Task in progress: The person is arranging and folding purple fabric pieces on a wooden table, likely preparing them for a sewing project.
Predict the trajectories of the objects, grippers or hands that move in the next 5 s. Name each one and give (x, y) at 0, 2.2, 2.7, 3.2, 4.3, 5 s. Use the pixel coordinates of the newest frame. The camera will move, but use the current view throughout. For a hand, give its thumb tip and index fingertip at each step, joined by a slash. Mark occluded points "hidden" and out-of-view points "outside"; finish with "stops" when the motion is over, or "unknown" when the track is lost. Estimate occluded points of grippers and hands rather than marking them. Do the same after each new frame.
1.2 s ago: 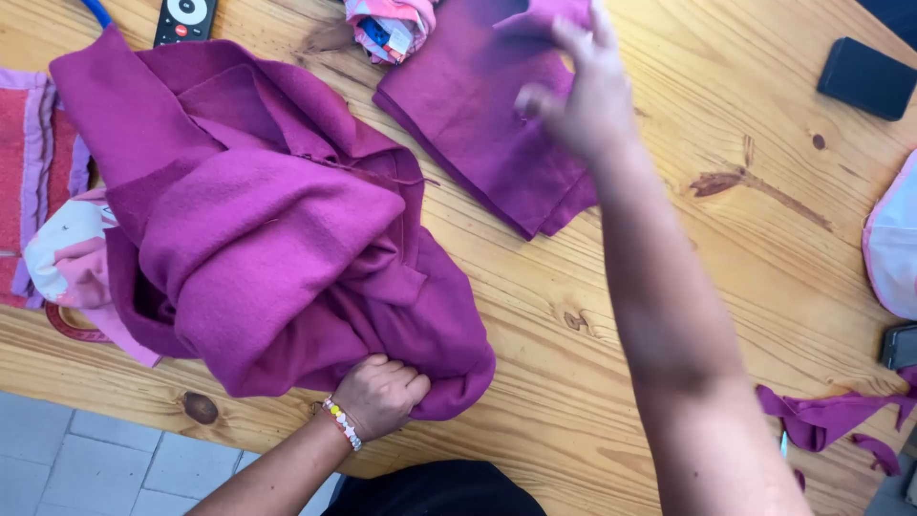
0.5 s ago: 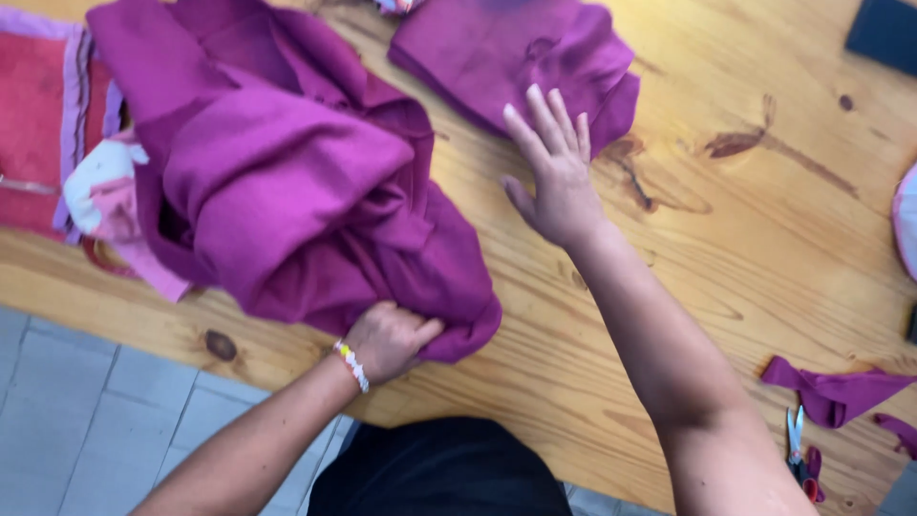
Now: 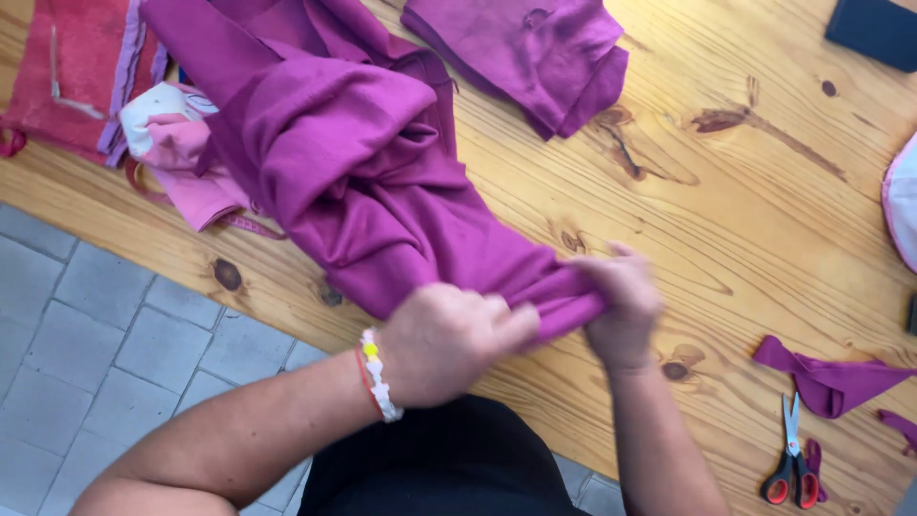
large purple fabric: (365, 179) (523, 238) (505, 236) (501, 238) (491, 237) (543, 291)
pink measuring tape: (251, 225) (310, 74) (259, 65) stops
left hand: (525, 339)/(538, 312) (324, 141)/(284, 48) (331, 170)/(347, 127) (316, 179)/(297, 129) (641, 354)/(674, 349) unknown
right hand: (561, 276)/(559, 265) (684, 339)/(715, 328) (692, 341)/(709, 326) (686, 345)/(710, 327) (679, 362)/(690, 358) (821, 378)/(846, 390)

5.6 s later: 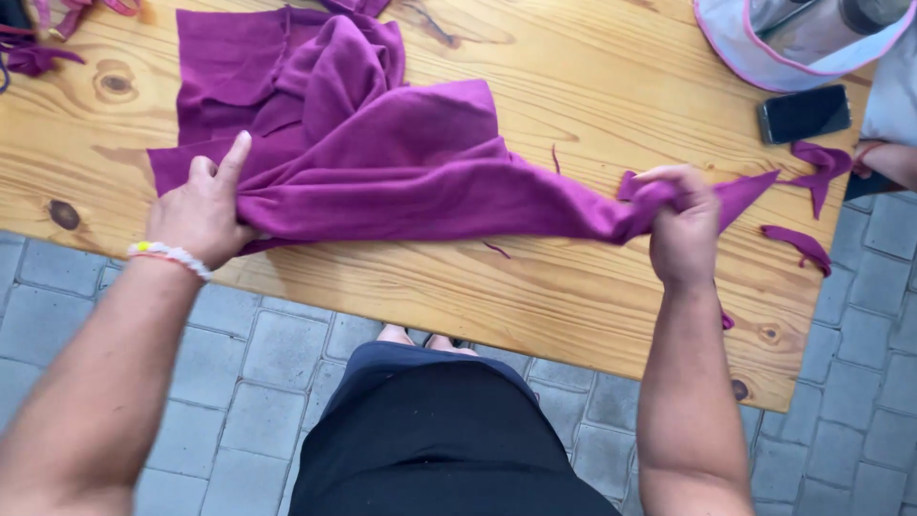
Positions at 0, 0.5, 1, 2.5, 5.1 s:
large purple fabric: (387, 158) (321, 115) outside (390, 179) (355, 170)
left hand: (266, 228)/(245, 135) (202, 136)/(188, 105) outside (398, 183)/(411, 196) (107, 209)/(123, 177)
right hand: (648, 209)/(641, 184) (497, 190)/(498, 171) (627, 109)/(664, 10) (576, 220)/(558, 230) (625, 350)/(608, 331)

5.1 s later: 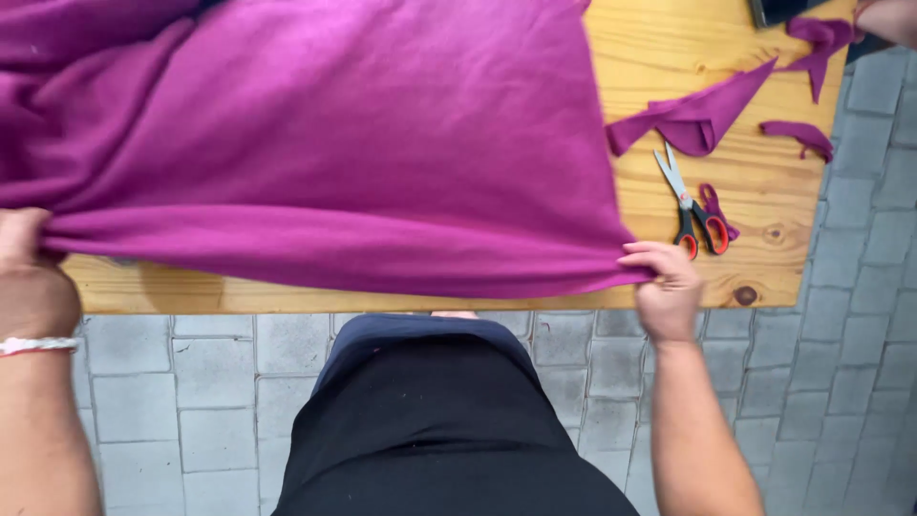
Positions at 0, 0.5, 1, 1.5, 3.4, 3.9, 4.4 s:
large purple fabric: (315, 143) (346, 153) (370, 173) (368, 168) (350, 183) (380, 47) (362, 113)
left hand: (51, 247)/(54, 208) (468, 184)/(493, 142) (580, 165)/(588, 101) (578, 165)/(586, 101) (87, 321)/(78, 301) unknown
right hand: (643, 276)/(622, 261) (586, 294)/(622, 282) (603, 295)/(597, 299) (616, 333)/(613, 336) (670, 275)/(673, 267) (752, 26)/outside (713, 205)/(721, 192)

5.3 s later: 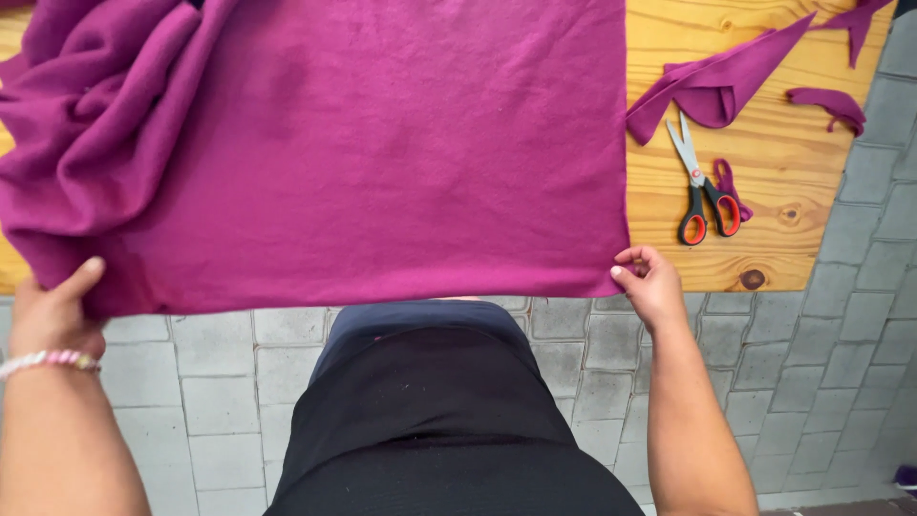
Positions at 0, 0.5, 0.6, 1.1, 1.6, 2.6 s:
large purple fabric: (337, 158) (346, 145) (344, 147) (335, 133) (418, 128) (338, 148)
right hand: (612, 270)/(617, 259) (636, 241)/(641, 215) (634, 230)/(643, 217) (627, 180)/(620, 181) (768, 220)/(777, 219) (579, 204)/(576, 193)

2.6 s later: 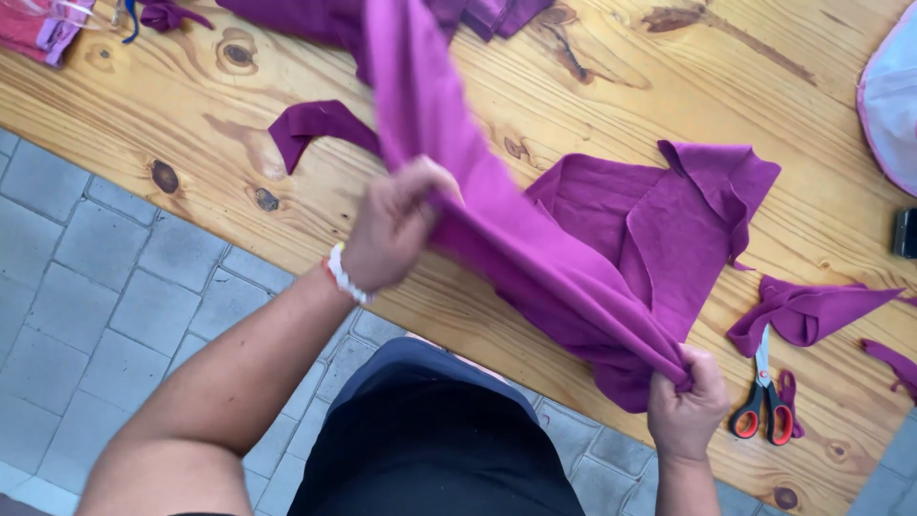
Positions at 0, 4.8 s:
large purple fabric: (516, 236) (544, 281)
left hand: (451, 189)/(458, 205) (467, 225)/(464, 230)
right hand: (669, 360)/(671, 350) (684, 463)/(711, 477)

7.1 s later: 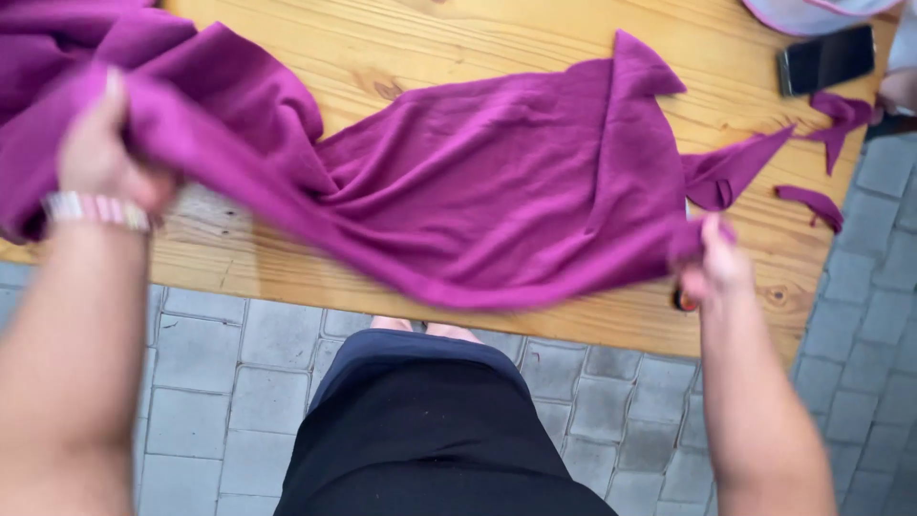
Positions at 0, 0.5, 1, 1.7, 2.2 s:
large purple fabric: (372, 193) (464, 73) (394, 154) (340, 132) (425, 160)
curled purple fabric sliver: hidden (552, 284) hidden hidden (645, 383)
right hand: (709, 212)/(699, 221) outside/(909, 134) (683, 270)/(693, 280) (525, 256)/(520, 241) (652, 387)/(653, 376)

